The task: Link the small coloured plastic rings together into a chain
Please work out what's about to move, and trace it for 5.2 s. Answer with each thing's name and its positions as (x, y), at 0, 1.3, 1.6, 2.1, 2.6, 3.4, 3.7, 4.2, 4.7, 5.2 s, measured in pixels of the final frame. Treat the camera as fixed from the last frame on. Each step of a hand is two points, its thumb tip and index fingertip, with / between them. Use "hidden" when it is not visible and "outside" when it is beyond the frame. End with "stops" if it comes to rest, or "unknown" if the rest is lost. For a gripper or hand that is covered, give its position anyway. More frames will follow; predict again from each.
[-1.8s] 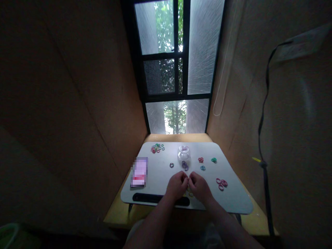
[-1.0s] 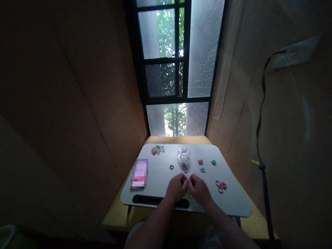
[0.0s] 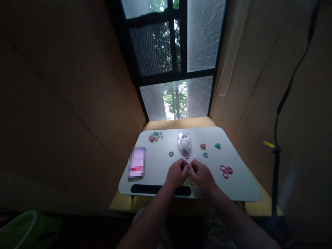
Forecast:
yellow plastic ring: hidden (187, 167) (187, 166) (188, 167) (187, 167) (182, 163) (176, 157) (177, 162) stops
reddish plastic ring: hidden hidden hidden hidden (188, 167) (202, 156) (221, 155) (239, 152) (220, 168) (204, 152)
left hand: (187, 167)/(188, 169) (186, 167)/(188, 168) (186, 168)/(187, 169) (185, 168)/(186, 169) (185, 169)/(186, 168) (180, 163)/(180, 164) (175, 158)/(175, 159) (177, 161)/(175, 162) (177, 164)/(175, 165) (178, 165)/(176, 166)
right hand: (190, 168)/(191, 171) (189, 166)/(191, 171) (189, 167)/(190, 170) (190, 170)/(188, 170) (189, 168)/(190, 171) (202, 156)/(202, 158) (226, 149)/(223, 154) (241, 147)/(240, 151) (221, 169)/(221, 169) (205, 162)/(203, 153)

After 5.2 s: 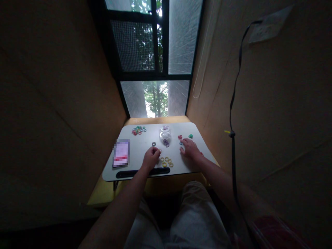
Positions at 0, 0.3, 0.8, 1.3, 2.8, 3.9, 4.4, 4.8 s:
left hand: (160, 151)/(159, 153) (159, 151)/(159, 153) (161, 152)/(160, 153) (160, 152)/(160, 152) (170, 156)/(171, 151) (161, 156)/(163, 155) stops
right hand: (181, 149)/(181, 141) (181, 146)/(178, 146) (168, 150)/(165, 147) (166, 152)/(165, 153) (175, 152)/(173, 154) (169, 158)/(168, 157) (166, 160)/(165, 158) (165, 158)/(164, 156)

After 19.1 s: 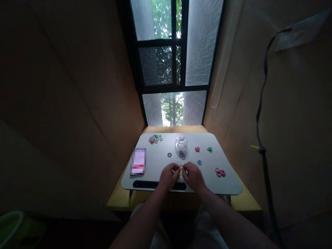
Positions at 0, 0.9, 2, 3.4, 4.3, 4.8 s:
pink plastic ring: hidden hidden hidden (156, 144) (180, 169) (181, 168)
left hand: (179, 170)/(180, 170) (179, 174)/(179, 164) (158, 155)/(160, 152) (159, 146)/(158, 147) (180, 170)/(178, 170) (180, 171)/(180, 170)
right hand: (184, 169)/(184, 172) (185, 167)/(185, 169) (188, 164)/(187, 165) (187, 164)/(187, 165) (182, 170)/(181, 170) (183, 170)/(182, 171)

